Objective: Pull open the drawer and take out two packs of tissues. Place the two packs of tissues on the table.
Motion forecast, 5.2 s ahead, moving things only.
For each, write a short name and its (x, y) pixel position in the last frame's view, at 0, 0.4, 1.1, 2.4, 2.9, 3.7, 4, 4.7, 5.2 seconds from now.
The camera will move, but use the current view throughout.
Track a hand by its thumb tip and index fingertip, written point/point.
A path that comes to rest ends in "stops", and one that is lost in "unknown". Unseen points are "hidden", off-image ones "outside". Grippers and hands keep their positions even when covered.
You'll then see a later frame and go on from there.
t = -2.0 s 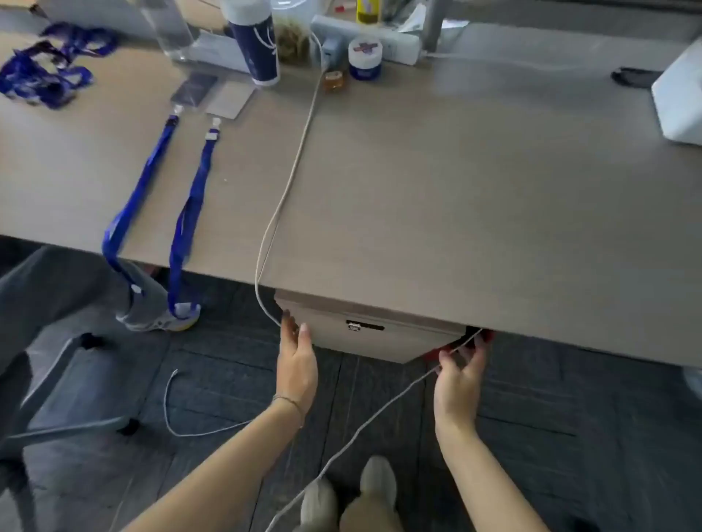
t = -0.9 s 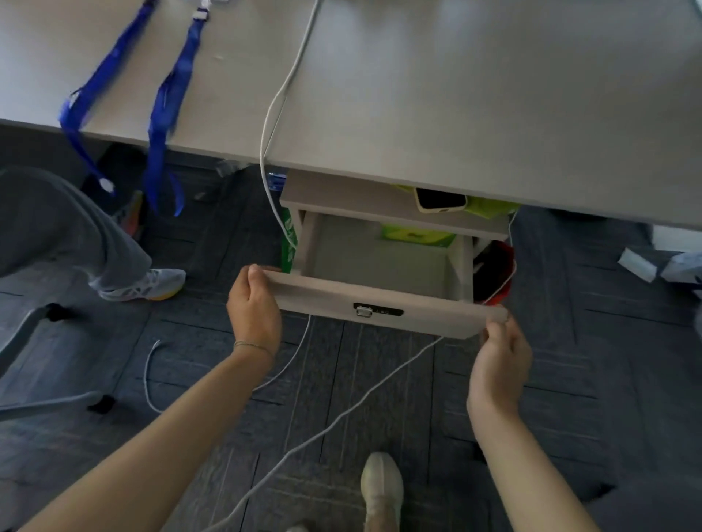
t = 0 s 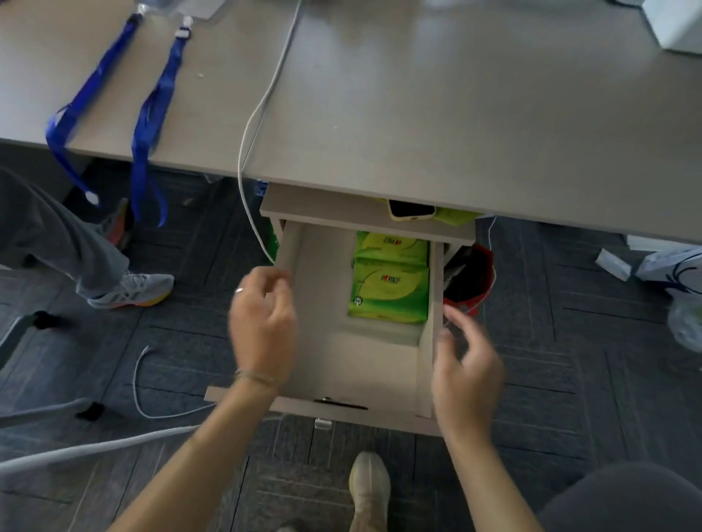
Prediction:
green tissue pack: (389, 292) (389, 292) (375, 329) (392, 316) (482, 356) outside outside outside outside
green tissue pack: (392, 249) (374, 250) (388, 270) (349, 275) (364, 301) outside outside (640, 39) outside
left hand: (279, 282)/(292, 277) (368, 270)/(359, 237) (358, 268)/(354, 242) (355, 319)/(322, 253) (390, 355)/(319, 278) outside/(656, 111) outside/(658, 41) outside outside
right hand: (444, 329)/(445, 306) (385, 270)/(384, 230) (367, 366)/(372, 302) (383, 348)/(434, 287) (440, 382)/(536, 312) outside outside outside outside

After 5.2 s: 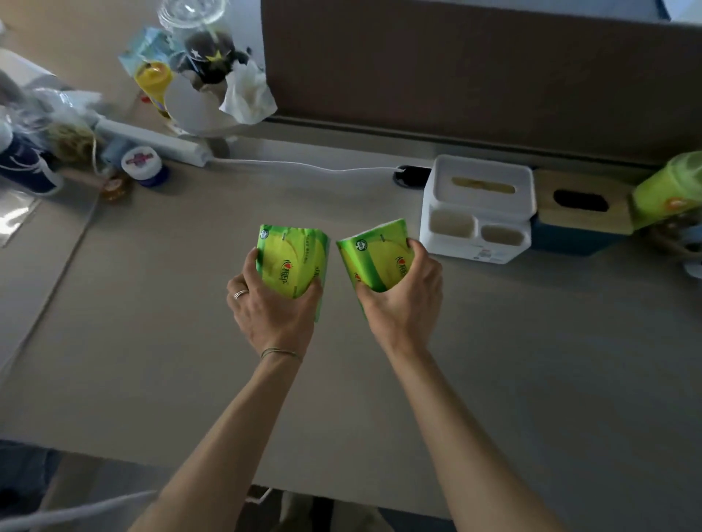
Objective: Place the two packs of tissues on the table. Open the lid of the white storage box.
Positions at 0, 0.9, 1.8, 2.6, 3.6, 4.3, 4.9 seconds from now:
green tissue pack: (376, 257) (368, 235) stops
green tissue pack: (292, 261) (292, 235) stops
white storage box: (476, 219) (476, 219) (477, 235) (467, 297) (469, 289) stops
white slotted lid: (479, 197) (479, 197) (491, 209) (473, 281) (477, 271) (621, 289) (595, 301)
left hand: (315, 280)/(256, 251) (351, 214)/(324, 182) (475, 271)/(488, 206) (438, 347)/(449, 338) (455, 321)/(471, 318) (600, 333)/(625, 329) (591, 322)/(592, 317)
right hand: (360, 282)/(411, 244) (392, 227)/(415, 188) (521, 269)/(513, 221) (510, 352)/(504, 346) (516, 336)/(503, 331) (695, 354)/(667, 330) (646, 364)/(633, 356)

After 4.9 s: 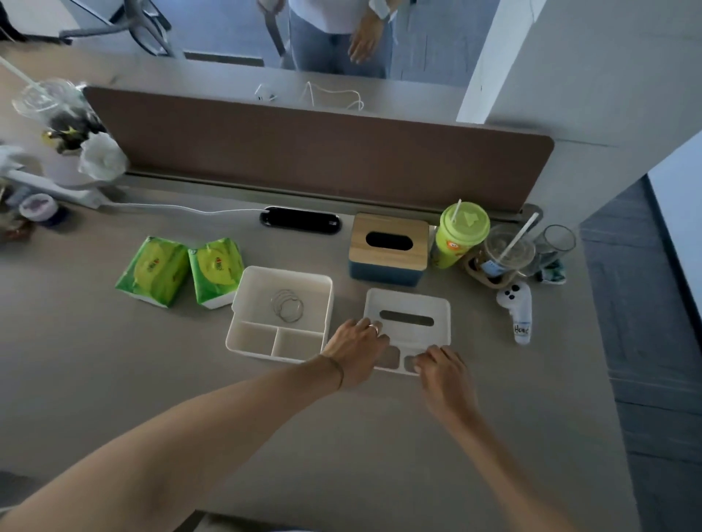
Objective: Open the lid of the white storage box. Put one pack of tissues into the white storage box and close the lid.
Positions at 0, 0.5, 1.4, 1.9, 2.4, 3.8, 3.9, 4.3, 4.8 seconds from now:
green tissue pack: (216, 272) (216, 272) (222, 270) (244, 274) (293, 301) (286, 298) stops
white slotted lid: (406, 327) (409, 330) (409, 330) (409, 330) (409, 330) (404, 329) (404, 330) (355, 315) (282, 310)
left hand: (372, 346)/(380, 341) (250, 293)/(265, 273) (201, 272)/(229, 242) (225, 296)/(243, 238) (261, 327)/(287, 275) (384, 335)/(386, 313) (382, 336)/(385, 312) (326, 329)/(329, 304) (250, 325)/(257, 300)
right hand: (429, 383)/(417, 375) (299, 297)/(298, 272) (254, 269)/(247, 241) (245, 306)/(258, 233) (301, 334)/(301, 275) (420, 346)/(420, 317) (418, 348)/(419, 320) (372, 343)/(366, 310) (297, 339)/(295, 312)

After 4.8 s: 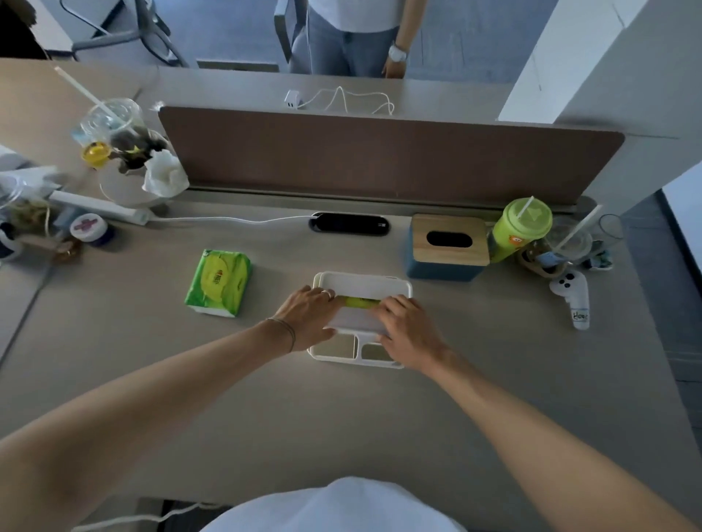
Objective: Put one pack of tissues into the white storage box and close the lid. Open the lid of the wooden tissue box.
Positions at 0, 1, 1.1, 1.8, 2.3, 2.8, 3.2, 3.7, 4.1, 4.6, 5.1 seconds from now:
white storage box: (359, 327) (359, 327) (359, 327) (359, 327) (355, 321) (323, 264) (303, 247) stops
white slotted lid: (360, 314) (353, 310) (354, 311) (353, 311) (355, 312) (323, 255) (302, 237) stops
dark blue tissue box base: (444, 262) (444, 262) (444, 262) (444, 262) (444, 262) (444, 262) (444, 262) (444, 262) (439, 261) (406, 291) (368, 341)
wooden slotted lid: (449, 240) (449, 240) (449, 240) (449, 240) (449, 240) (449, 240) (449, 240) (449, 240) (446, 240) (410, 275) (373, 324)
left hand: (334, 330)/(336, 306) (351, 305)/(344, 281) (351, 306)/(345, 281) (347, 310)/(345, 283) (324, 302)/(316, 271) (307, 245)/(277, 221) (295, 240)/(261, 208) (345, 256)/(348, 223) (419, 267)/(430, 231) (382, 300)/(395, 269) (344, 357)/(347, 333)
right hand: (379, 341)/(373, 315) (359, 307)/(374, 278) (359, 307)/(375, 279) (359, 304)/(372, 278) (381, 316)/(404, 284) (332, 260)/(371, 232) (300, 248)/(344, 211) (393, 263)/(395, 230) (454, 285)/(451, 251) (420, 315)/(416, 291) (379, 364)/(373, 337)

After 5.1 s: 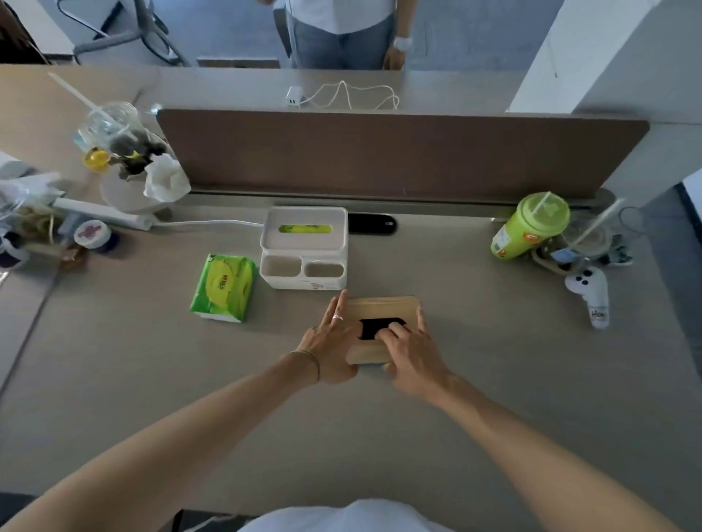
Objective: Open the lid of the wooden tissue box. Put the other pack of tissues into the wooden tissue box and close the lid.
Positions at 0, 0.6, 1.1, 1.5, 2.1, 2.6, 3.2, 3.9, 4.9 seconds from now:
green tissue pack: (224, 287) (224, 287) (224, 287) (224, 287) (224, 287) (224, 287) (228, 279) (233, 289) (392, 330)
wooden slotted lid: (383, 328) (381, 324) (436, 319) (484, 328) (485, 334) (497, 329) stops
left hand: (354, 363)/(357, 338) (360, 366)/(359, 331) (431, 362)/(421, 328) (466, 365)/(469, 320) (457, 349)/(481, 308) (415, 294)/(420, 261) (240, 305)/(212, 268) (227, 327)/(209, 272) (373, 366)/(393, 293)
right hand: (390, 369)/(383, 341) (383, 361)/(375, 329) (443, 357)/(442, 329) (493, 366)/(489, 341) (495, 369)/(492, 348) (456, 311)/(447, 285) (283, 284)/(270, 266) (291, 287)/(272, 265) (418, 353)/(399, 294)

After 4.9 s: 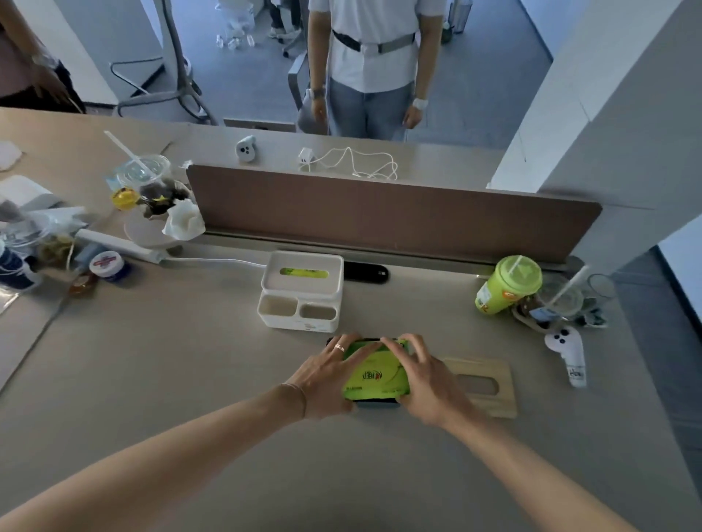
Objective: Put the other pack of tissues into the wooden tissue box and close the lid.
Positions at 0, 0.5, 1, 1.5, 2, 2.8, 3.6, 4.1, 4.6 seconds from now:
green tissue pack: (376, 373) (366, 385) (362, 379) stops
wooden slotted lid: (477, 386) (477, 386) (477, 386) (470, 388) (478, 387) (386, 379) (364, 382) stops
left hand: (356, 407)/(379, 337) (338, 411)/(370, 355) (408, 394)/(402, 372) (443, 408)/(457, 354) (469, 412)/(470, 362) (361, 409)/(359, 359) (330, 418)/(331, 363) (336, 414)/(347, 358) (337, 414)/(348, 363)
right hand: (399, 398)/(385, 339) (381, 409)/(377, 352) (439, 377)/(429, 370) (498, 410)/(485, 385) (511, 407)/(507, 373) (420, 425)/(412, 343) (388, 423)/(380, 347) (393, 421)/(383, 351) (391, 421)/(386, 381)

